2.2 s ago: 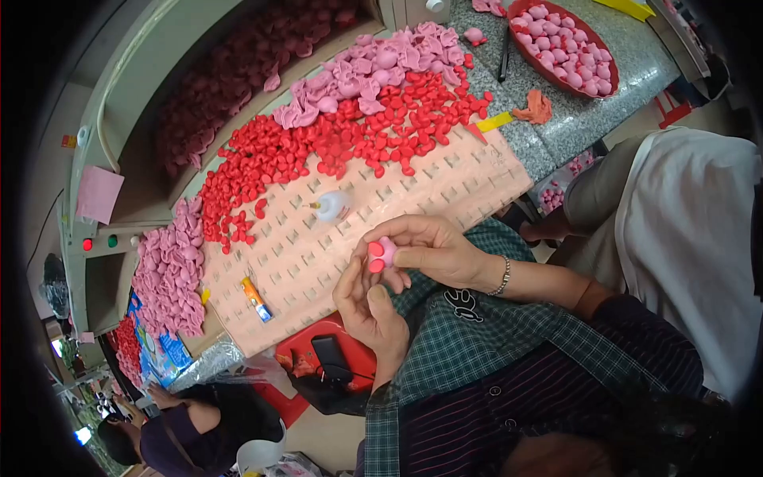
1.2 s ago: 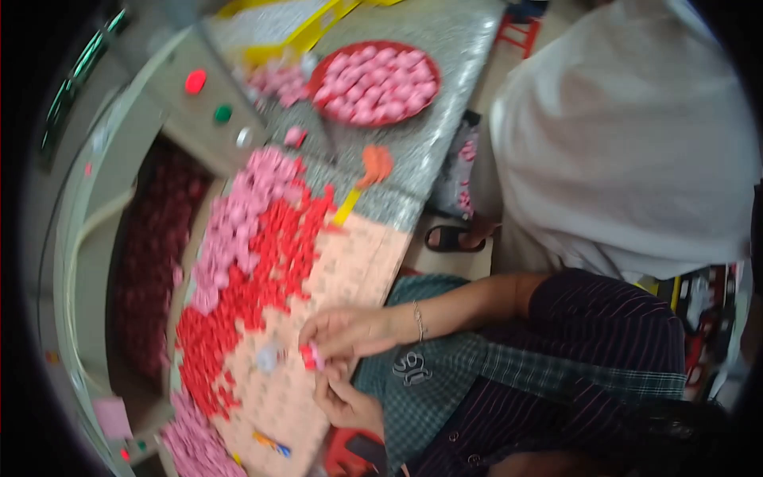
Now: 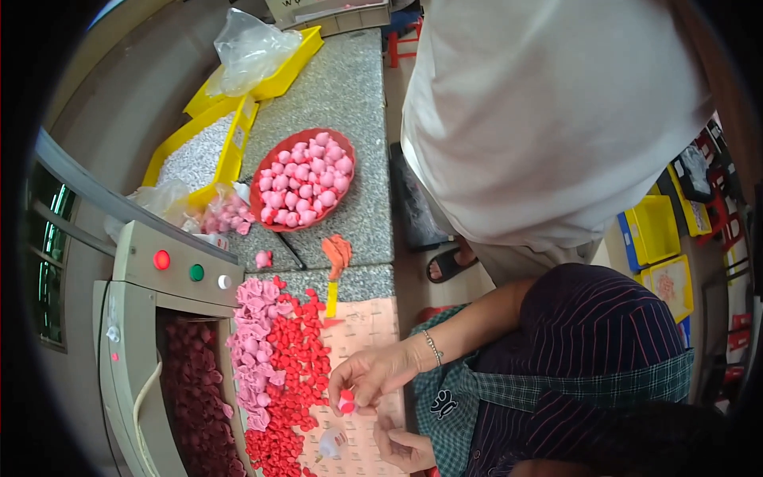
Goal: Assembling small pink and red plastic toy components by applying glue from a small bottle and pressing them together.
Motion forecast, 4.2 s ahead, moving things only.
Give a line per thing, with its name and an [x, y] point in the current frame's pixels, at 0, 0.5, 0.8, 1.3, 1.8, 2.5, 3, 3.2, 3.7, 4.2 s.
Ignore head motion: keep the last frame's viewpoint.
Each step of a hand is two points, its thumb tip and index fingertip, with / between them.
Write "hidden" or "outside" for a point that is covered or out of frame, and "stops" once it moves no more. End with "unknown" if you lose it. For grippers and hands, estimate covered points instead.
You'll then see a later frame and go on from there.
pink round toy with red feet: [347, 402] [368, 420] [361, 419] [355, 408] [358, 413] [380, 433] [392, 444] stops
left hand: [391, 430]/[378, 427] [391, 430]/[379, 427] [391, 429]/[381, 426] [394, 426]/[384, 424] [390, 436]/[375, 437] [389, 438]/[363, 435] [397, 450]/[369, 445] stops
right hand: [357, 400]/[332, 399] [378, 419]/[359, 424] [372, 418]/[354, 422] [363, 401]/[347, 405] [368, 402]/[350, 403] [392, 436]/[367, 437] [405, 444]/[382, 448] [404, 444]/[382, 448] [400, 443]/[377, 445] [399, 449]/[378, 451]

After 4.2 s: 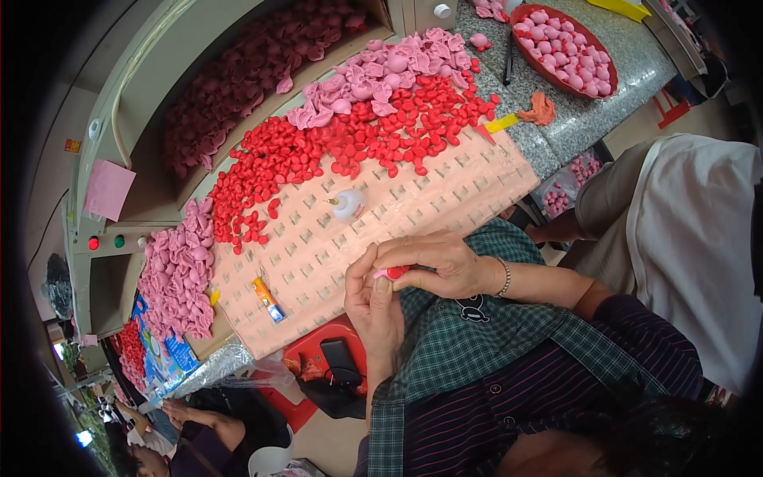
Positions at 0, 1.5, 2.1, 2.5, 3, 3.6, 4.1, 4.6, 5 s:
pink round toy with red feet: [390, 274] [391, 270] [392, 272] [389, 267] [398, 246] [459, 169] [473, 152] [466, 154] [464, 155]
left hand: [383, 279]/[369, 247] [396, 278]/[375, 262] [399, 277]/[378, 263] [390, 271]/[376, 256] [388, 263]/[382, 242] [431, 249]/[430, 240] [455, 228]/[453, 219] stops
right hand: [395, 283]/[381, 263] [401, 273]/[388, 259] [400, 275]/[387, 263] [401, 278]/[386, 259] [403, 264]/[391, 238] [453, 180]/[457, 157] [465, 168]/[471, 142] [461, 169]/[467, 141] [459, 168]/[463, 142]

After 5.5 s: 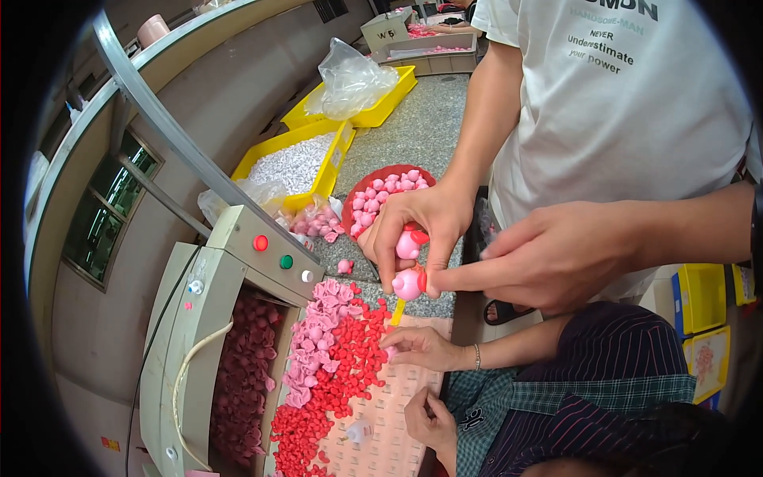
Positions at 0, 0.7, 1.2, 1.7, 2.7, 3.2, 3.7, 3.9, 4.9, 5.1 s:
pink round toy with red feet: [390, 353] [395, 347] [390, 343] [362, 314] [345, 259] [368, 292] [369, 298] [365, 300] hidden hidden
pink round toy with red feet: hidden hidden hidden hidden hidden [405, 345] [404, 354] [404, 357] [403, 361] [402, 363]
left hand: [430, 394]/[426, 390] [431, 393]/[427, 390] [432, 384]/[433, 375] [430, 385]/[430, 376] [430, 381]/[431, 373] [425, 373]/[407, 369] [414, 357]/[386, 350] [413, 353]/[393, 348] [414, 353]/[394, 353] [412, 359]/[389, 359]
right hand: [393, 361]/[379, 346] [395, 355]/[382, 342] [398, 350]/[384, 335] [361, 316]/[349, 290] [413, 327]/[382, 341] [427, 348]/[407, 346] [375, 290]/[360, 290] [374, 293]/[359, 292] [375, 269]/[372, 265] [396, 351]/[383, 348]

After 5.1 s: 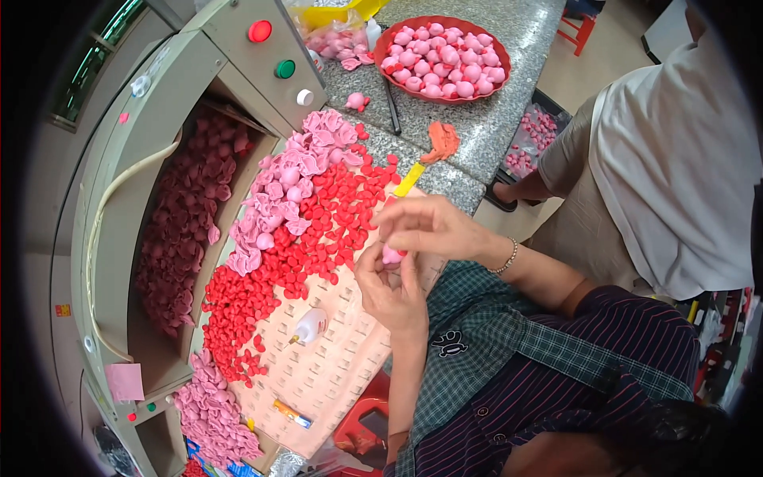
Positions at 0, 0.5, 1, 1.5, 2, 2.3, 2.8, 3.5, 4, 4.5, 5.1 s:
pink round toy with red feet: [392, 253] [388, 249] [394, 255] [388, 256] [390, 249] [391, 249] [394, 243] [393, 201] [341, 87] [341, 103] [341, 103]
left hand: [406, 252]/[377, 242] [395, 259]/[369, 247] [383, 262]/[377, 240] [377, 265]/[373, 244] [384, 261]/[373, 239] [385, 260]/[375, 238] [392, 259]/[377, 240] [398, 278]/[387, 262] [400, 281]/[395, 268] [400, 276]/[395, 265] [331, 365]/[314, 361]
right hand: [394, 236]/[377, 226] [404, 249]/[380, 233] [399, 270]/[380, 241] [395, 273]/[387, 249] [395, 269]/[387, 238] [398, 269]/[388, 238] [402, 259]/[384, 229] [394, 217]/[386, 190] [346, 93]/[340, 77] [369, 137]/[365, 119] [400, 210]/[397, 205]

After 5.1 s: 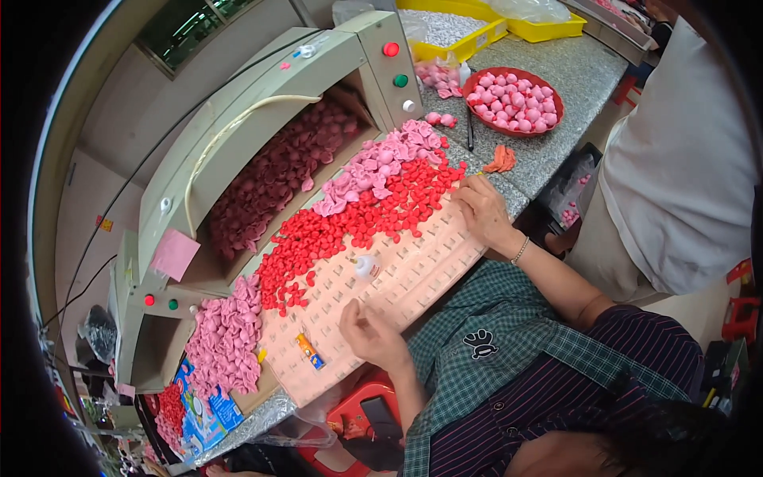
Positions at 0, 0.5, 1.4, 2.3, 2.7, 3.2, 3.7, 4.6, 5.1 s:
pink plastic half shell: hidden hidden [392, 209] [420, 197] [444, 226] [430, 253] [419, 273] [407, 285] [403, 302]
red plastic feet piece: hidden hidden hidden hidden [416, 235] [422, 259] [404, 294] [399, 297] [399, 296]
left hand: [367, 311]/[354, 302] [355, 299]/[345, 295] [367, 308]/[357, 301] [418, 278]/[410, 273] [420, 240]/[408, 240] [424, 271]/[415, 263] [409, 295]/[397, 282] [402, 297]/[394, 286] [392, 307]/[390, 300]
right hand: [460, 202]/[459, 197] [377, 188]/[379, 179] [405, 212]/[400, 208] [424, 200]/[415, 188] [449, 230]/[439, 219] [434, 257]/[424, 248] [424, 277]/[412, 269] [411, 289]/[396, 278] [410, 307]/[388, 300]

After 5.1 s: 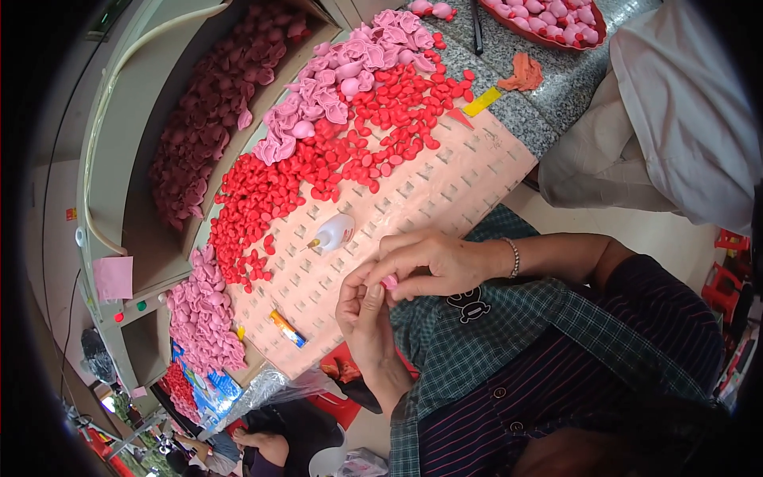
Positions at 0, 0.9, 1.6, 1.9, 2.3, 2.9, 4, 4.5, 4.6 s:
pink plastic half shell: [390, 281] [388, 253] [383, 256] [381, 265] [383, 236] [391, 216] [378, 230] [372, 241] [373, 241]
red plastic feet piece: [383, 268] [381, 267] [375, 270] [390, 282] [392, 250] [396, 229] [386, 243] [382, 253] [382, 253]
small white glue bottle with yellow tip: [334, 233] [334, 233] [334, 233] [334, 233] [334, 233] [331, 233] [328, 309] [334, 312] [333, 313]
left hand: [375, 280]/[372, 265] [390, 271]/[376, 267] [386, 274]/[366, 269] [381, 280]/[375, 279] [361, 291]/[327, 291] [350, 233]/[317, 229] [321, 316]/[324, 280] [330, 313]/[325, 292] [332, 312]/[327, 291]
right hand: [399, 285]/[370, 283] [391, 258]/[387, 267] [387, 267]/[375, 266] [392, 267]/[365, 254] [404, 231]/[366, 225] [409, 204]/[369, 202] [398, 222]/[362, 221] [390, 235]/[357, 235] [390, 235]/[357, 236]

